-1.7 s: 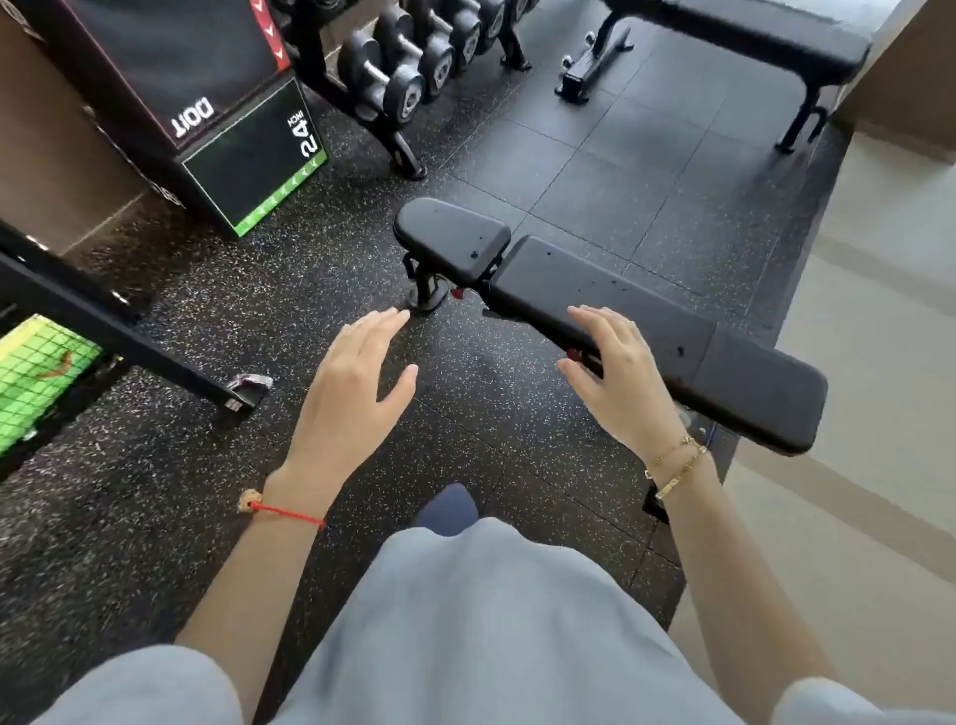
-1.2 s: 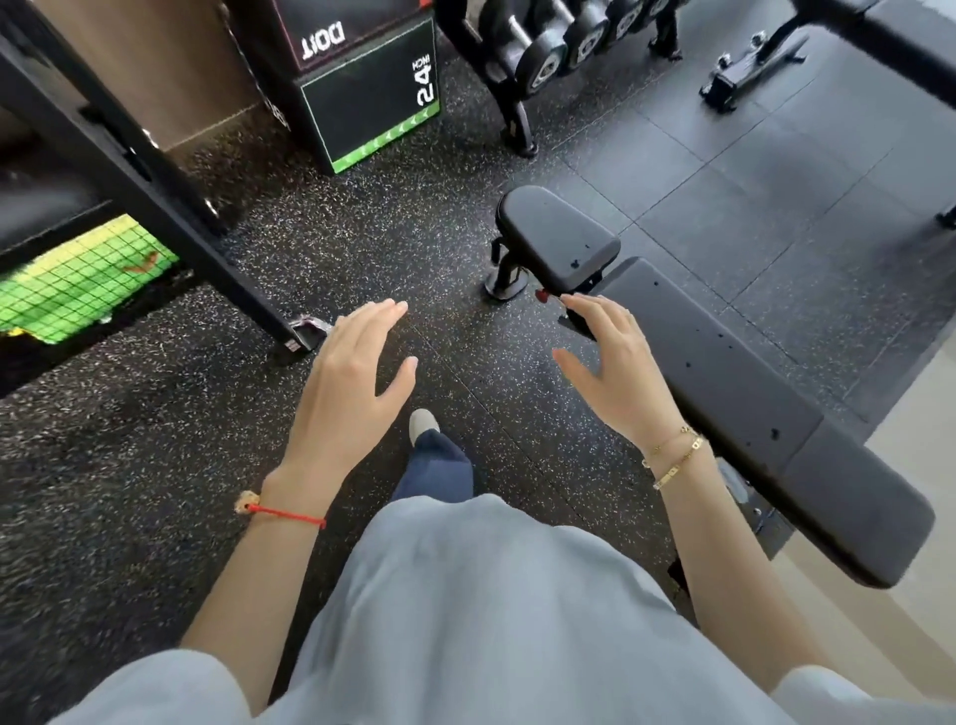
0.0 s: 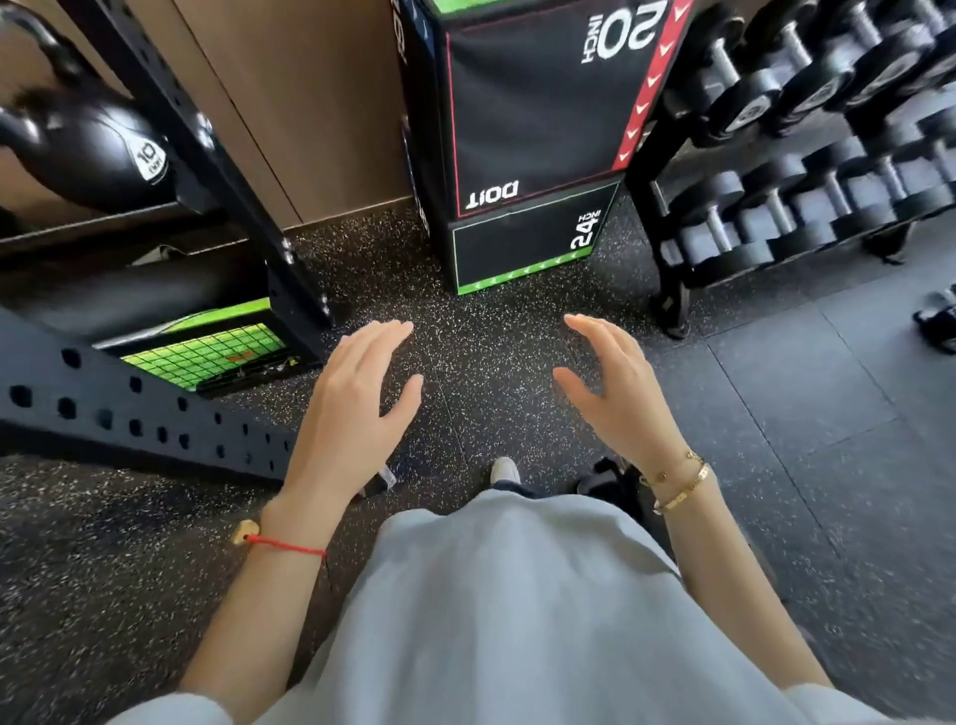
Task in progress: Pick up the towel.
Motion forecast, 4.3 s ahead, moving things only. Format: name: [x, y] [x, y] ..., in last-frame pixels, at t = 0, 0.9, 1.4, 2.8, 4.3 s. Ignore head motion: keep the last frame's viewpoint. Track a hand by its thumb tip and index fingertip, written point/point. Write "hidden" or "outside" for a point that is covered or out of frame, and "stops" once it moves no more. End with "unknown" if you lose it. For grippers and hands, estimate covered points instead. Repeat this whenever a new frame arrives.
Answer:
red towel: hidden outside outside outside [561, 149]
left hand: [414, 375]/[406, 323] [430, 34]/[424, 5] outside outside [547, 93]/[570, 94]
right hand: [560, 370]/[569, 320] [519, 37]/[521, 8] outside outside [575, 167]/[590, 163]

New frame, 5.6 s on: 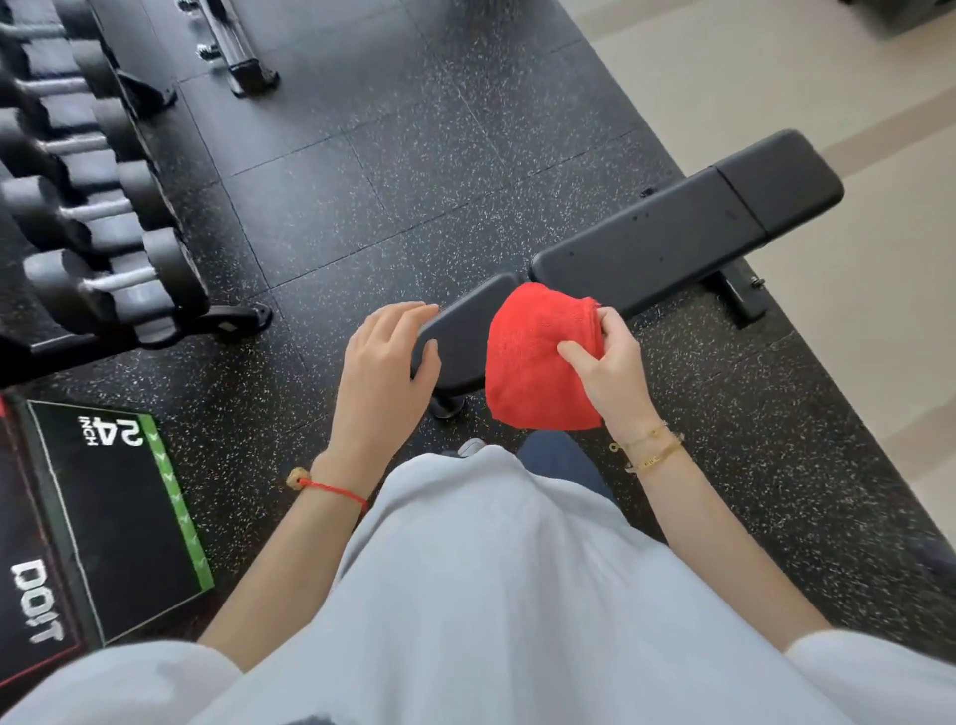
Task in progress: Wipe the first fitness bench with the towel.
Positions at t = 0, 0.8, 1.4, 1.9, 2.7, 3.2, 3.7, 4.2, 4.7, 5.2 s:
red towel: [542, 359] [542, 296] [494, 321] [500, 327] [497, 310] [468, 327] [495, 311] [480, 355] [511, 337] [510, 336]
left hand: [425, 345]/[431, 311] [460, 329]/[452, 308] [447, 350]/[438, 334] [442, 351]/[430, 337] [441, 352]/[431, 337] [430, 367]/[420, 354] [430, 362]/[426, 347] [424, 364]/[419, 350] [445, 349]/[438, 338] [444, 351]/[438, 338]
right hand: [564, 344]/[572, 325] [549, 286]/[552, 274] [499, 315]/[499, 293] [485, 347]/[470, 323] [480, 319]/[468, 297] [452, 336]/[435, 317] [477, 320]/[465, 299] [469, 367]/[450, 351] [501, 345]/[485, 326] [499, 346]/[481, 327]

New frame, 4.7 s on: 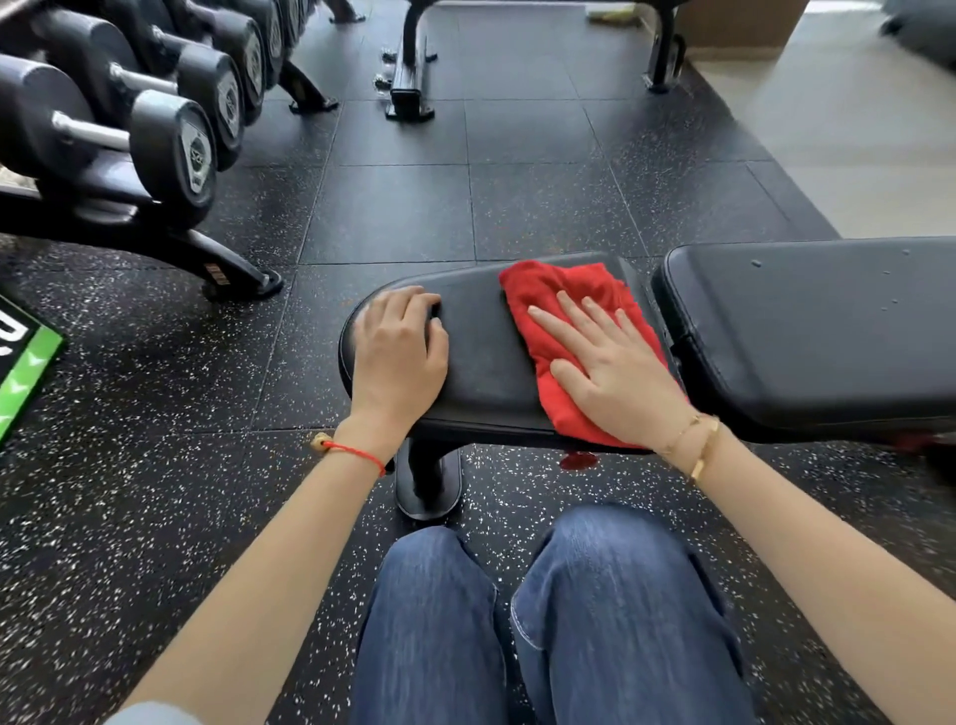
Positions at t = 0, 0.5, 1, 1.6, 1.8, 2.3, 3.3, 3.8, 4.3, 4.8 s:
red towel: [586, 350] [584, 348] [561, 350] [524, 332] [471, 310] [528, 332] [607, 351] [616, 359] [618, 348] [615, 322]
left hand: [432, 322]/[431, 303] [429, 328]/[431, 301] [430, 328]/[431, 300] [400, 319]/[410, 290] [330, 328]/[346, 300] [393, 322]/[401, 297] [507, 339]/[510, 320] [503, 341]/[511, 317] [520, 337]/[517, 316] [527, 336]/[521, 311]
right hand: [556, 359]/[536, 306] [550, 360]/[527, 306] [525, 363]/[502, 309] [494, 340]/[466, 294] [434, 313]/[412, 271] [496, 339]/[475, 292] [591, 357]/[568, 308] [594, 370]/[562, 320] [596, 359]/[564, 312] [593, 333]/[560, 291]

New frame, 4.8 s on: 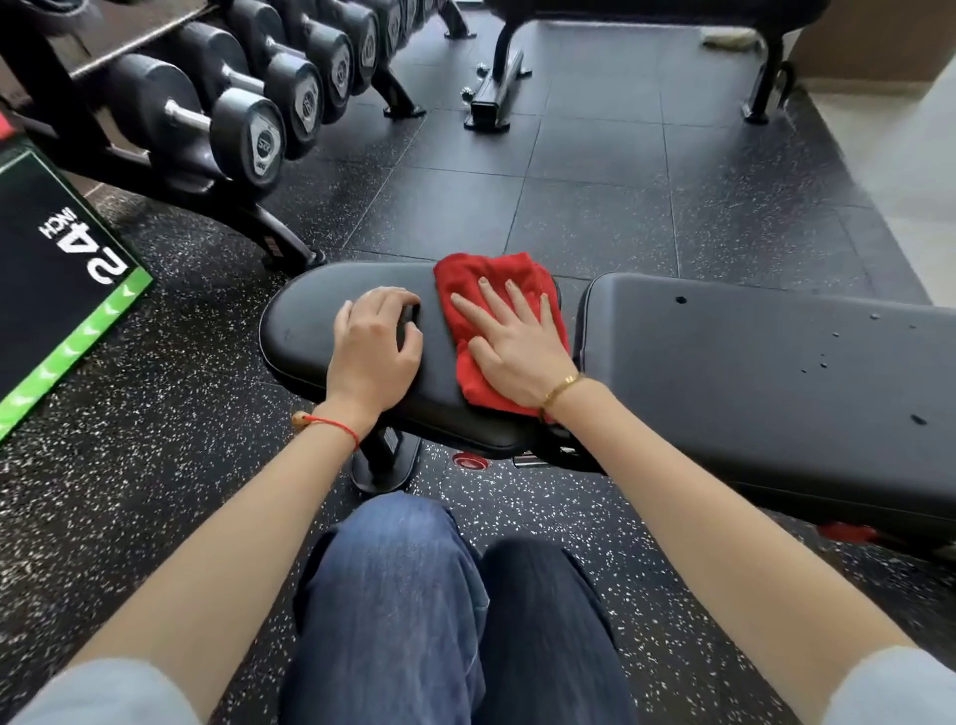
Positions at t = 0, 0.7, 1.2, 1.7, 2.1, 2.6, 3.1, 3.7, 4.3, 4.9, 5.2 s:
red towel: [502, 330] [497, 349] [508, 349] [661, 350] [648, 345] [690, 328] [717, 356] [746, 354] [762, 344] [772, 354] [671, 373]
left hand: [411, 327]/[416, 305] [411, 331]/[414, 303] [424, 323]/[432, 297] [539, 330]/[543, 305] [534, 336]/[538, 311] stops
right hand: [473, 336]/[455, 292] [498, 329]/[514, 272] [529, 320]/[525, 278] [695, 332]/[692, 283] [601, 322]/[605, 276] [676, 309]/[673, 270] [679, 341]/[677, 294] [711, 335]/[714, 291] [729, 326]/[731, 283] [738, 334]/[741, 288] [640, 361]/[629, 312]

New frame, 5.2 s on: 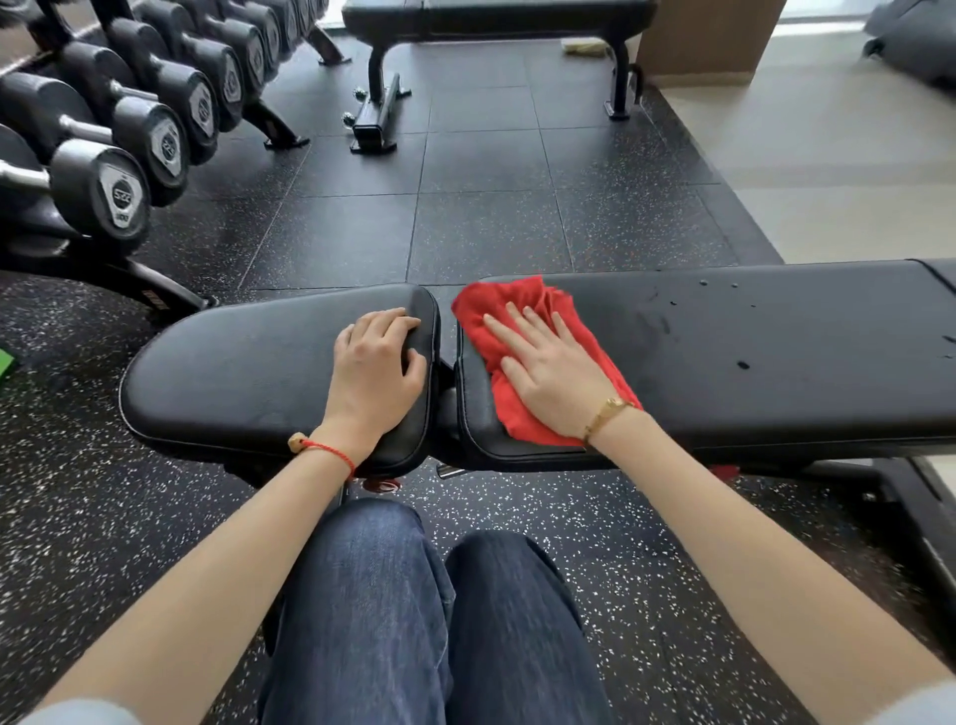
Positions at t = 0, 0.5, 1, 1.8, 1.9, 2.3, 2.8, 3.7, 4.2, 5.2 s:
red towel: [538, 360] [532, 338] [593, 317] [615, 340] [632, 370] [653, 348] [673, 311] [692, 370] [684, 355] [701, 305]
left hand: [409, 354]/[412, 327] [409, 354]/[412, 327] [409, 355]/[414, 327] [506, 341]/[512, 310] [538, 350]/[537, 317] [552, 367]/[549, 333] [554, 367]/[547, 342] [554, 363]/[553, 335] [569, 368]/[559, 335] [569, 365]/[557, 333]
right hand: [508, 355]/[491, 311] [497, 330]/[487, 287] [560, 304]/[559, 266] [587, 329]/[580, 285] [602, 360]/[594, 310] [621, 336]/[621, 292] [644, 296]/[644, 258] [660, 367]/[637, 319] [650, 362]/[623, 316] [664, 302]/[648, 262]

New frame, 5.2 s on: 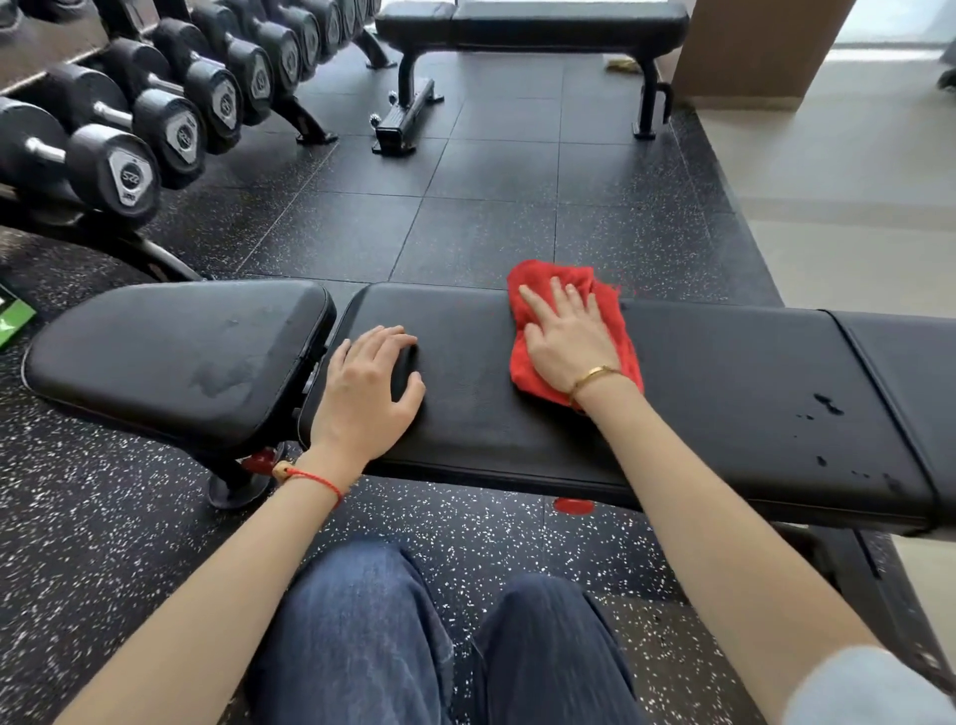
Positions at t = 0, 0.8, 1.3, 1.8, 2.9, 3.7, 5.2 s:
red towel: [572, 332] [589, 423] [531, 412] [511, 370] [626, 354] [726, 423] [818, 466]
left hand: [413, 374]/[412, 342] [407, 375]/[407, 345] [408, 374]/[408, 346] [408, 376]/[407, 345] [405, 378]/[408, 348] [594, 388]/[585, 350] [591, 388]/[584, 350]
right hand: [532, 324]/[527, 282] [551, 420]/[529, 369] [494, 411]/[467, 363] [472, 369]/[456, 324] [592, 345]/[585, 301] [693, 410]/[675, 360] [783, 447]/[768, 391]

